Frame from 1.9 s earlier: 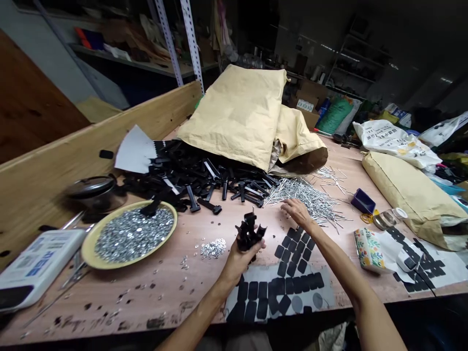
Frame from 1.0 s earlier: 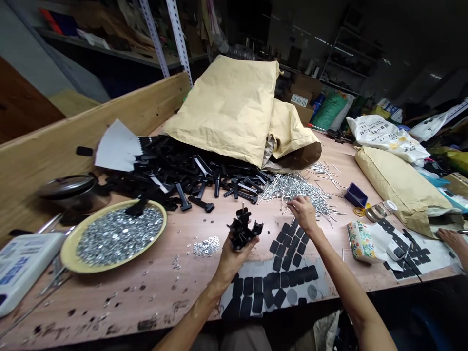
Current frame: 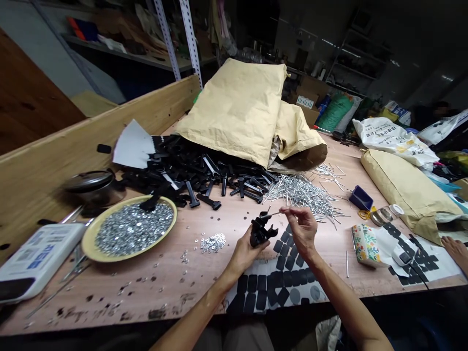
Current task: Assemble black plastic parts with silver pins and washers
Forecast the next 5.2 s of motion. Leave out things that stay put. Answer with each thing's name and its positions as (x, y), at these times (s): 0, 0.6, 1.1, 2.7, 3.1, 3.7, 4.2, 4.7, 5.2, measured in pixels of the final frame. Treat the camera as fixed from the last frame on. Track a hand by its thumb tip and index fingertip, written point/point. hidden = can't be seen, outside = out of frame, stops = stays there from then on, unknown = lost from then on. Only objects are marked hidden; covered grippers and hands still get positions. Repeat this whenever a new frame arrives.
bunch of black plastic parts: (261, 230) (261, 232) (250, 222) (244, 219) (257, 224) (254, 217) (258, 216) stops
left hand: (269, 241)/(264, 224) (269, 240)/(264, 228) (264, 230)/(261, 231) (253, 227)/(248, 220) (266, 240)/(261, 227) (262, 223)/(259, 222) (263, 219)/(260, 226) (260, 218)/(259, 210) (268, 226)/(262, 211)
right hand: (285, 212)/(287, 212) (282, 204)/(280, 203) (293, 200)/(291, 202) (278, 195)/(276, 194) (271, 221)/(265, 224) (263, 223)/(251, 218) (257, 225)/(262, 212) (269, 213)/(274, 199) (262, 215)/(266, 200)

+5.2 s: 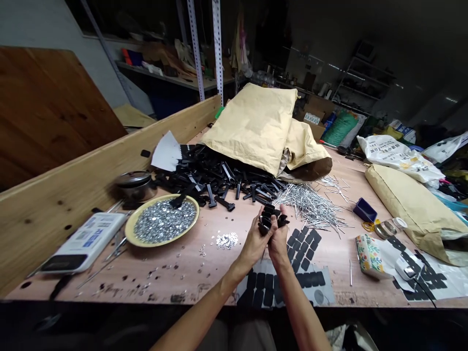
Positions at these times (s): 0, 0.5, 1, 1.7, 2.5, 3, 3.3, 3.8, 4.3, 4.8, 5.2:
bunch of black plastic parts: (270, 218) (270, 230) (267, 214) (253, 220) stops
black plastic part with pin: hidden (252, 230) (238, 238) (226, 245) (182, 304) (193, 304) (195, 304) (191, 325) hidden hidden hidden
left hand: (279, 226)/(273, 214) (268, 228)/(269, 214) (251, 227)/(248, 236) (239, 223)/(231, 245) (230, 302)/(245, 278) (216, 268)/(219, 273) (218, 267)/(219, 262) (226, 265)/(233, 256) (229, 268)/(236, 258) (231, 276)/(240, 265) (233, 285)/(243, 279)
right hand: (274, 216)/(276, 205) (264, 231)/(275, 211) (263, 218)/(273, 202) (253, 230)/(250, 223) (233, 292)/(235, 300) (238, 239)/(235, 244) (241, 237)/(237, 242) (229, 250)/(239, 243) (234, 258)/(240, 252) (234, 267)/(233, 263) (237, 280)/(237, 277)

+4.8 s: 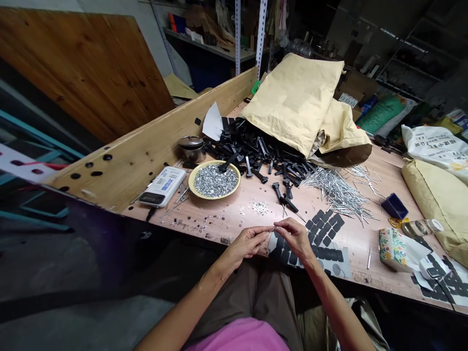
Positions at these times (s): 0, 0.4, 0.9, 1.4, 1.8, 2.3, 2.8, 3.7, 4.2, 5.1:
left hand: (273, 233)/(276, 228) (276, 240)/(278, 239) (271, 238)/(278, 234) (273, 238)/(279, 234) (275, 237)/(281, 234) (277, 234)/(282, 234) (282, 236)/(287, 235) (288, 235)/(294, 232) (292, 235)/(298, 233) (286, 241)/(296, 239)
right hand: (275, 228)/(272, 225) (278, 238)/(275, 236) (279, 234)/(279, 236) (283, 233)/(282, 237) (283, 229)/(286, 241) (285, 230)/(279, 230) (286, 234)/(282, 234) (296, 230)/(290, 227) (301, 230)/(291, 227) (299, 243)/(296, 245)

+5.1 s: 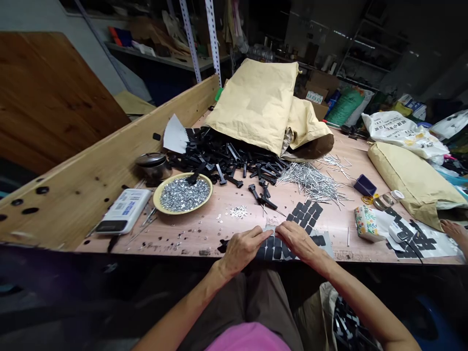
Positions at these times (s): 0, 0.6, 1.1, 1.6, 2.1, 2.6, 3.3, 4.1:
black plastic part with pin: (269, 204) (269, 204) (269, 204) hidden hidden hidden (274, 225) hidden
silver pin: hidden hidden hidden hidden hidden (299, 220) (341, 236) hidden
left hand: (262, 234)/(272, 231) (266, 233)/(274, 230) (284, 220)/(286, 219) (276, 209)/(278, 213) (287, 206)/(291, 207) (285, 212)/(287, 211) (282, 223)/(281, 222) (239, 229)/(238, 223)
right hand: (274, 234)/(275, 237) (276, 216)/(279, 242) (283, 226)/(279, 230) (318, 206)/(316, 210) (306, 215)/(304, 222) (305, 222)/(305, 229) (347, 243)/(342, 245) (251, 210)/(247, 210)

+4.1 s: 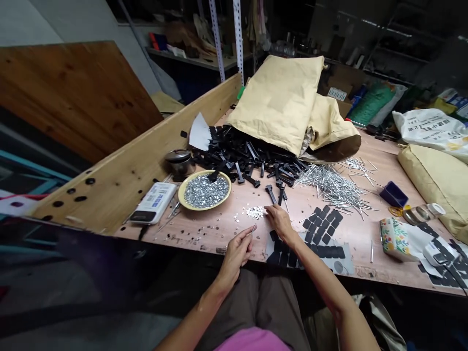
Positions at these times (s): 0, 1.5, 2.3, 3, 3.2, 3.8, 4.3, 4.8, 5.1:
black plastic part with pin: hidden hidden (247, 292) (250, 299) (249, 293) (249, 277) (249, 265) (250, 265) hidden
left hand: (255, 233)/(254, 225) (272, 236)/(272, 224) (286, 259)/(292, 246) (290, 269)/(297, 256) (293, 265)/(297, 258) (295, 273)/(304, 270) (294, 268)/(302, 262) (294, 266)/(303, 262) (300, 248)/(303, 245)
right hand: (267, 213)/(263, 212) (276, 231)/(272, 231) (294, 250)/(285, 248) (299, 264)/(290, 259) (302, 262)/(294, 257) (307, 274)/(301, 269) (307, 270)/(301, 267) (307, 246)/(311, 275) (306, 253)/(298, 253)

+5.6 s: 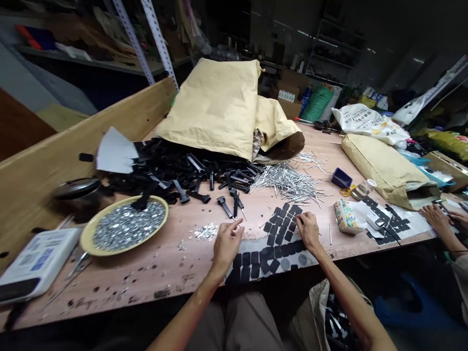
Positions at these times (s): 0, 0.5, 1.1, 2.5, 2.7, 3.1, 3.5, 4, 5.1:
black plastic part with pin: (235, 206) (244, 204) (239, 220) (172, 314) (163, 306) (157, 301) (161, 321) outside hidden
left hand: (242, 227)/(243, 220) (240, 212)/(235, 212) (248, 215)/(249, 222) (204, 251)/(208, 250) (196, 246)/(202, 245) (190, 239)/(200, 237) (204, 242)/(216, 240) (223, 270)/(234, 260) (251, 277)/(250, 280)
right hand: (296, 217)/(293, 220) (287, 225)/(287, 231) (289, 217)/(289, 225) (220, 222)/(216, 221) (218, 220)/(218, 224) (215, 213)/(214, 218) (209, 233)/(211, 238) (225, 260)/(228, 258) (256, 275)/(242, 271)

